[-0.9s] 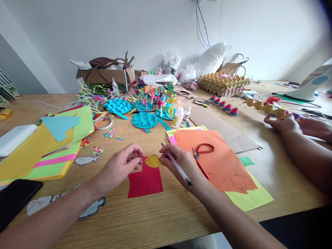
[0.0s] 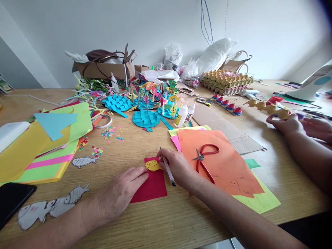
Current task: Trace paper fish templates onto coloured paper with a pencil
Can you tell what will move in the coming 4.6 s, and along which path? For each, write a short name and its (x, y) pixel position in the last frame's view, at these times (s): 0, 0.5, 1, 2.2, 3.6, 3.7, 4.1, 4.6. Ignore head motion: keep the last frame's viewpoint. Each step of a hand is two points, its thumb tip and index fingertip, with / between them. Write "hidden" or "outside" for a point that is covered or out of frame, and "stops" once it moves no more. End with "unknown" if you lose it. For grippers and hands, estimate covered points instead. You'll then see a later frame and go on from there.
clear pen with black ends: (168, 167) (169, 173) (160, 183) (170, 203) (168, 210) stops
yellow paper fish template: (153, 165) (155, 168) (153, 168) (155, 169) (104, 184) stops
small grey paper fish template: (78, 192) (78, 192) (78, 192) (78, 192) (78, 192) (78, 192) (75, 191) (71, 191)
left hand: (134, 182)/(153, 177) (141, 177)/(154, 171) (146, 171)/(153, 166) (150, 169)/(158, 167) (88, 184)/(105, 168) (77, 193)/(86, 185) (69, 196)/(77, 192) (64, 197)/(70, 191)
right hand: (162, 162)/(157, 161) (163, 167)/(158, 164) (163, 172)/(154, 168) (171, 189)/(164, 188) (171, 195)/(160, 194) stops

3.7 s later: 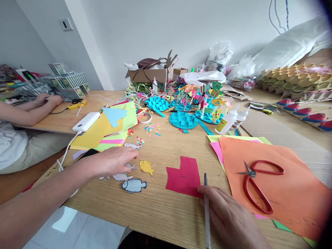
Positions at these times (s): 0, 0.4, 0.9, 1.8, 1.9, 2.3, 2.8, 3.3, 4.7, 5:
clear pen with black ends: (207, 211) (207, 212) (207, 211) (214, 179) (210, 177) (205, 174) (215, 174) (214, 194) (201, 229) (221, 230)
red paper piece: (185, 178) (185, 178) (185, 178) (185, 178) (185, 178) (185, 178) (185, 178) (185, 178) (184, 184) (188, 185)
small grey paper fish template: (129, 168) (126, 166) (124, 165) (192, 167) (192, 167) (190, 170) (197, 167) (190, 164) (187, 167) (189, 169)
left hand: (129, 167)/(134, 164) (123, 169)/(127, 168) (120, 168)/(124, 165) (190, 165)/(192, 167) (190, 163)/(190, 164) (176, 164)/(179, 167) (190, 168)/(194, 168) (189, 165)/(190, 166) (176, 171)/(185, 175) (179, 174)/(190, 172)
right hand: (210, 198)/(198, 194) (212, 198)/(198, 193) (211, 198)/(198, 192) (203, 169)/(206, 167) (202, 170)/(203, 166) (199, 170)/(196, 166) (201, 163)/(205, 161) (205, 178)/(203, 177) (191, 217)/(187, 202) (204, 211)/(199, 203)

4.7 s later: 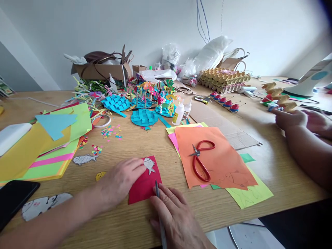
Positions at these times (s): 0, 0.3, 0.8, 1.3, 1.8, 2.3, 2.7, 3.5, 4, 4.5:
clear pen with black ends: (161, 221) (177, 214) (165, 215) (175, 190) (174, 192) (173, 192) (173, 194) (176, 194) (177, 191) (163, 181)
red paper piece: (145, 183) (149, 182) (155, 179) (157, 167) (159, 168) (157, 169) (158, 168) (158, 169) (158, 170) (154, 169)
small grey paper fish template: (149, 165) (151, 165) (153, 166) (146, 166) (145, 173) (142, 174) (143, 166) (148, 167) (148, 171) (145, 170)
left hand: (137, 173)/(148, 172) (141, 174)/(152, 168) (145, 172)/(157, 163) (139, 171)/(151, 160) (140, 182)/(153, 166) (137, 177)/(143, 174) (140, 169)/(145, 167) (141, 173)/(152, 164) (137, 182)/(147, 176) (138, 178)/(146, 175)
right hand: (152, 214)/(148, 200) (164, 202)/(159, 197) (152, 203)/(155, 192) (163, 185)/(162, 179) (161, 187)/(161, 181) (161, 188)/(159, 182) (161, 187)/(159, 182) (164, 183)/(160, 182) (163, 179)/(158, 182) (152, 173)/(146, 173)

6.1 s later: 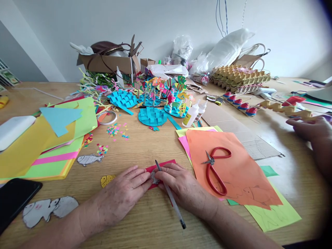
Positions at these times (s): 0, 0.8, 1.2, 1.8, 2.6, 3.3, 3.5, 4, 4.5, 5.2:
clear pen with black ends: (170, 194) (171, 192) (203, 181) (185, 173) (190, 179) (176, 185) stops
red paper piece: (163, 176) (164, 180) (171, 182) (170, 183) (169, 183) (165, 181) stops
left hand: (142, 187)/(155, 181) (150, 181)/(157, 185) (150, 175)/(157, 185) (147, 178)/(160, 185) (148, 174)/(158, 186) (153, 174)/(153, 185) stops
right hand: (158, 182)/(153, 181) (159, 181)/(155, 181) (176, 172)/(172, 172) (166, 173)/(164, 173) (170, 178)/(167, 181) (160, 185)/(157, 188) stops

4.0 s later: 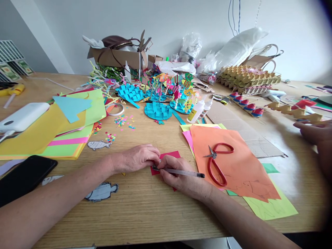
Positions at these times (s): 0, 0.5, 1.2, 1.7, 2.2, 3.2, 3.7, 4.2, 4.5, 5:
clear pen with black ends: (178, 172) (179, 173) (180, 173) (180, 171) (179, 173) (185, 174) (184, 173) (187, 173) (185, 174) (188, 173)
right hand: (163, 171)/(160, 173) (164, 172)/(159, 173) (164, 172)/(160, 174) (164, 171)/(162, 173) (163, 172)/(160, 174) (169, 173)/(166, 175) (170, 174)/(166, 175) (170, 174)/(167, 175) (169, 175)/(167, 176) (172, 174)/(170, 175)

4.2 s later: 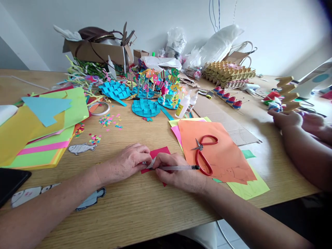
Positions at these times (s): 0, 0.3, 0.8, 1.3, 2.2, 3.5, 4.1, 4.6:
clear pen with black ends: (175, 168) (174, 169) (176, 167) (176, 166) (176, 167) (174, 159) stops
right hand: (159, 171)/(156, 172) (159, 171)/(156, 173) (161, 170)/(159, 172) (162, 170)/(159, 171) (161, 170)/(159, 170) (160, 166)/(158, 167) (162, 163)/(160, 164) (164, 164)/(161, 165)

